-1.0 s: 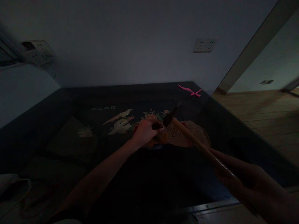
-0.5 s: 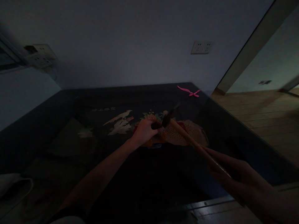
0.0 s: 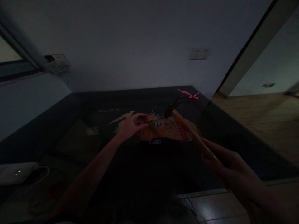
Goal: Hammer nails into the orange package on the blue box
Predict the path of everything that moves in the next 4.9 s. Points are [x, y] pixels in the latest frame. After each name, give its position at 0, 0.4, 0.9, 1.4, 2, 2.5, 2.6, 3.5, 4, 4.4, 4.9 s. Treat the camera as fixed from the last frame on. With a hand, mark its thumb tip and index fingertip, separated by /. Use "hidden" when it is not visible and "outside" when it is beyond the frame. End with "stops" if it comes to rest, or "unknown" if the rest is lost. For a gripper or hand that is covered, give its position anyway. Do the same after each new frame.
wooden-handled hammer: [192, 133] [175, 135] [174, 136] [178, 134] [174, 132] [168, 134] [168, 136] [169, 133] [168, 135] [166, 136] [179, 132]
left hand: [148, 124]/[147, 117] [146, 126]/[148, 124] [147, 125]/[150, 124] [148, 125]/[150, 124] [147, 125]/[147, 124] stops
right hand: [201, 157]/[197, 139] [185, 158]/[179, 137] [184, 159]/[178, 139] [186, 158]/[181, 137] [182, 157]/[178, 136] [177, 157]/[171, 137] [177, 158]/[170, 137] [179, 159]/[171, 137] [178, 160]/[170, 137] [177, 159]/[169, 138] [187, 158]/[183, 136]

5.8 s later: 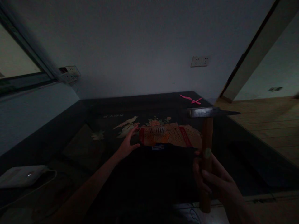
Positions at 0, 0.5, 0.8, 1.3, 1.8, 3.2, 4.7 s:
wooden-handled hammer: [207, 142] [172, 136] [168, 137] [169, 135] [168, 137] [169, 137] [201, 164]
left hand: [141, 142]/[139, 127] [148, 131]/[149, 130] [150, 131]/[149, 132] [150, 131]/[150, 132] [150, 131]/[149, 132] [150, 132]/[150, 132] [158, 143]/[139, 122]
right hand: [204, 168]/[197, 155] [177, 152]/[170, 144] [176, 152]/[169, 146] [176, 151]/[169, 144] [176, 152]/[168, 145] [177, 152]/[169, 144] [199, 165]/[196, 161]

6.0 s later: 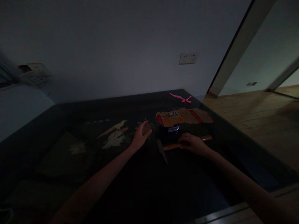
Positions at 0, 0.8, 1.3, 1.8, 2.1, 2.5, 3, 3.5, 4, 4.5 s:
right hand: [179, 147]/[178, 143] [167, 149]/[168, 151] [141, 185]/[152, 187] [141, 184]/[154, 183] [140, 186]/[153, 187] [140, 192]/[153, 188] stops

